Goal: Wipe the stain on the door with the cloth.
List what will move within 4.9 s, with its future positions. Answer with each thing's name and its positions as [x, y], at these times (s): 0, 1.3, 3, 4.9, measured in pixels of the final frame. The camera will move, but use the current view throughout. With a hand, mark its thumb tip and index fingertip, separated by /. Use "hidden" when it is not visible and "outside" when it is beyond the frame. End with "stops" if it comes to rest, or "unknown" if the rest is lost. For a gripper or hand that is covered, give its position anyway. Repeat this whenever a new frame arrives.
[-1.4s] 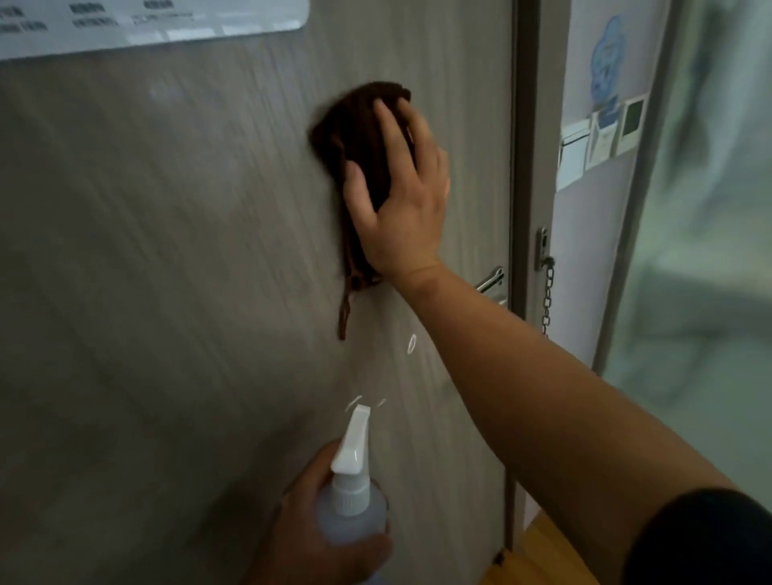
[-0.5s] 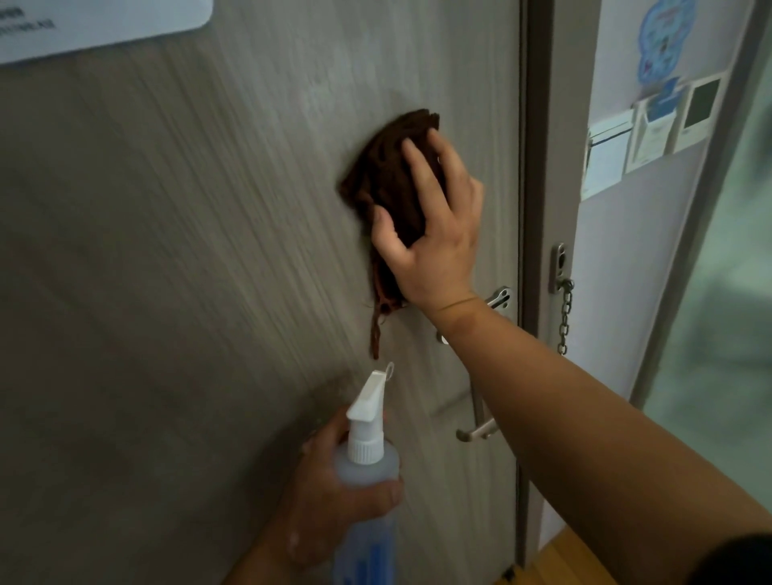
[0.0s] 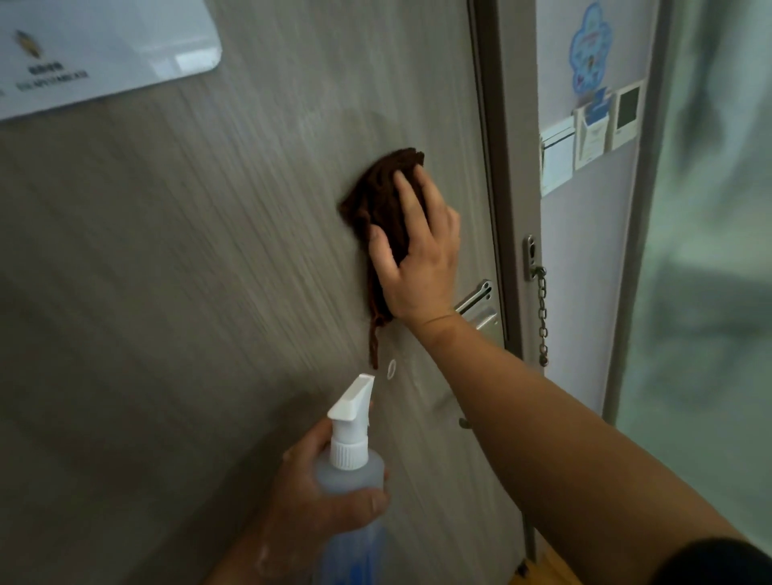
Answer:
dark brown cloth: [384, 221] [392, 305] [407, 374] [436, 425]
spray bottle of blue cleaner: [350, 492] [265, 474] [229, 561] [263, 554]
left hand: [391, 506]/[375, 423] [291, 511]/[318, 409] outside/[283, 493] outside/[312, 485]
right hand: [377, 225]/[401, 178] [379, 312]/[420, 280] [411, 379]/[441, 360] [442, 424]/[466, 419]

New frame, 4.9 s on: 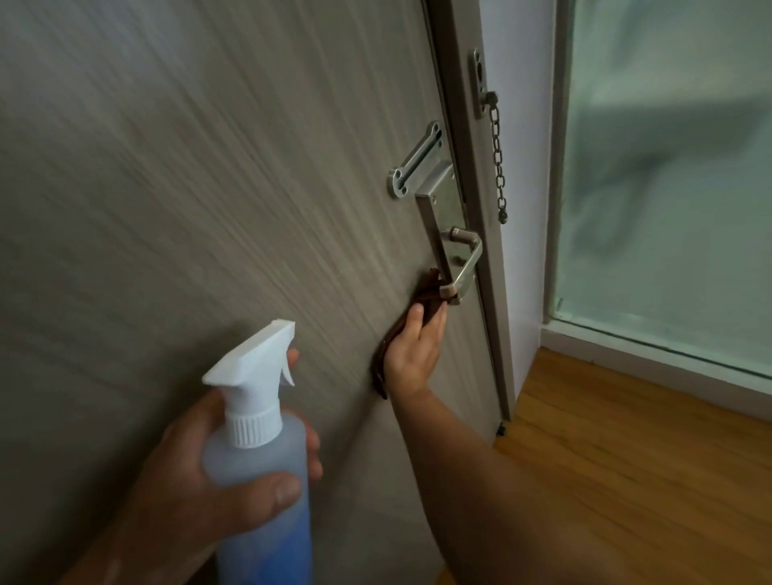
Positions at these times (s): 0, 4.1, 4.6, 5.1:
dark brown cloth: [413, 311] [320, 253] outside outside
spray bottle of blue cleaner: [258, 476] outside outside outside
left hand: [298, 553]/[298, 380] outside/[144, 494] outside outside
right hand: [420, 305]/[441, 297] [308, 259]/[358, 227] outside unknown

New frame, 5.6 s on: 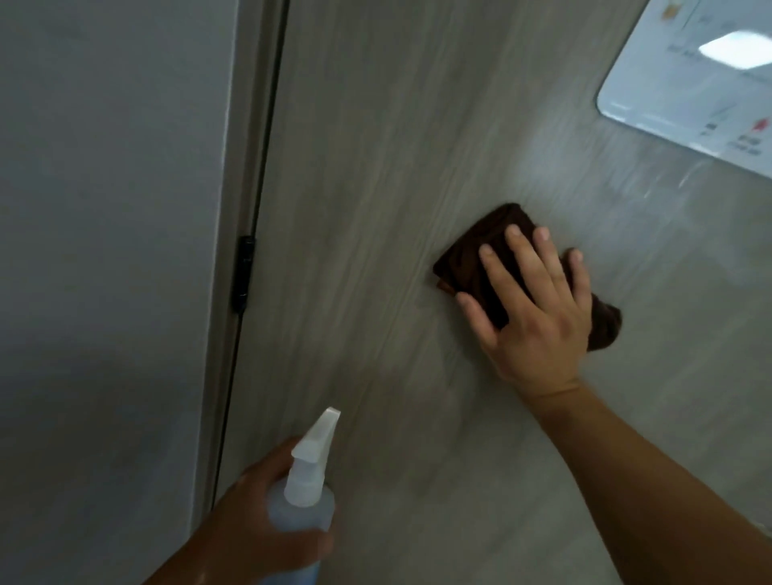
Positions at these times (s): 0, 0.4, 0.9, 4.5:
dark brown cloth: [507, 271] [487, 278] [351, 366] outside
spray bottle of blue cleaner: [300, 513] [224, 554] [213, 579] hidden
left hand: [332, 551]/[328, 451] [261, 562]/[261, 479] [240, 579]/[240, 516] unknown
right hand: [474, 283]/[498, 245] [453, 288]/[481, 250] [320, 382]/[325, 344] outside

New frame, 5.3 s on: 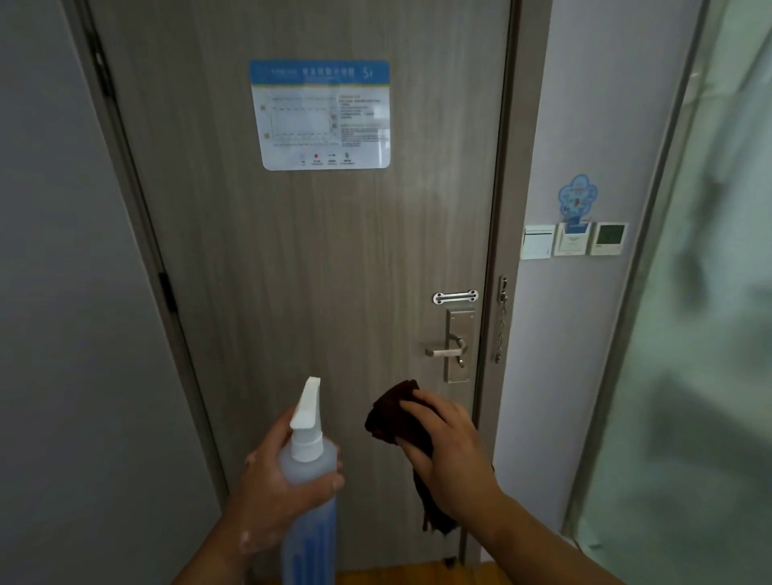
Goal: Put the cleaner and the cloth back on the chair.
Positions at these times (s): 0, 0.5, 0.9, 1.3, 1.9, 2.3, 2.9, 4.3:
dark brown cloth: [403, 428] [462, 456] [379, 535] outside hidden hidden hidden hidden
spray bottle of blue cleaner: [309, 485] [379, 525] outside outside hidden hidden hidden hidden
left hand: [349, 485]/[316, 420] [433, 528]/[378, 449] outside unknown
right hand: [398, 442]/[400, 401] [458, 475]/[453, 426] [377, 550]/[362, 502] outside unknown

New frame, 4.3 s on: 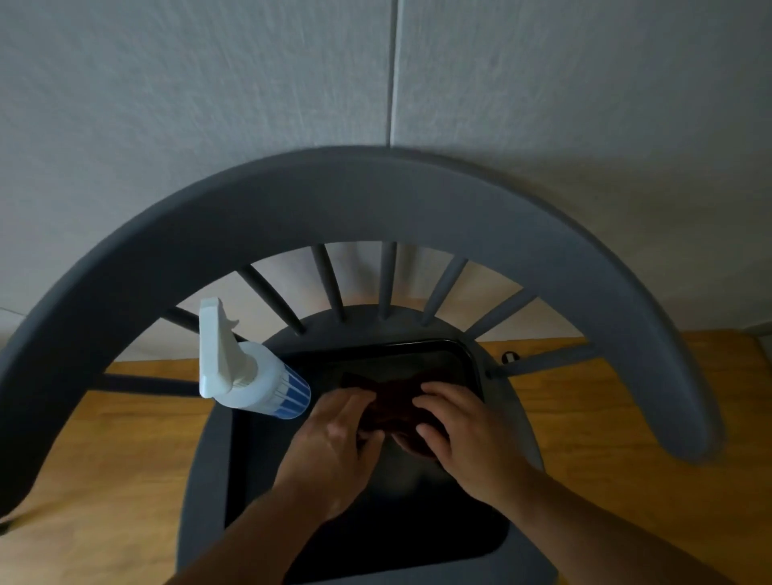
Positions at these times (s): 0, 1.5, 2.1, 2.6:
dark brown cloth: [393, 410] [401, 396] stops
left hand: [382, 437]/[379, 396] [365, 420]/[366, 378] [383, 480]/[387, 427] [387, 486]/[364, 416]
right hand: [419, 427]/[414, 399] [432, 419]/[428, 375] [441, 465]/[431, 438] [429, 424]/[428, 380]

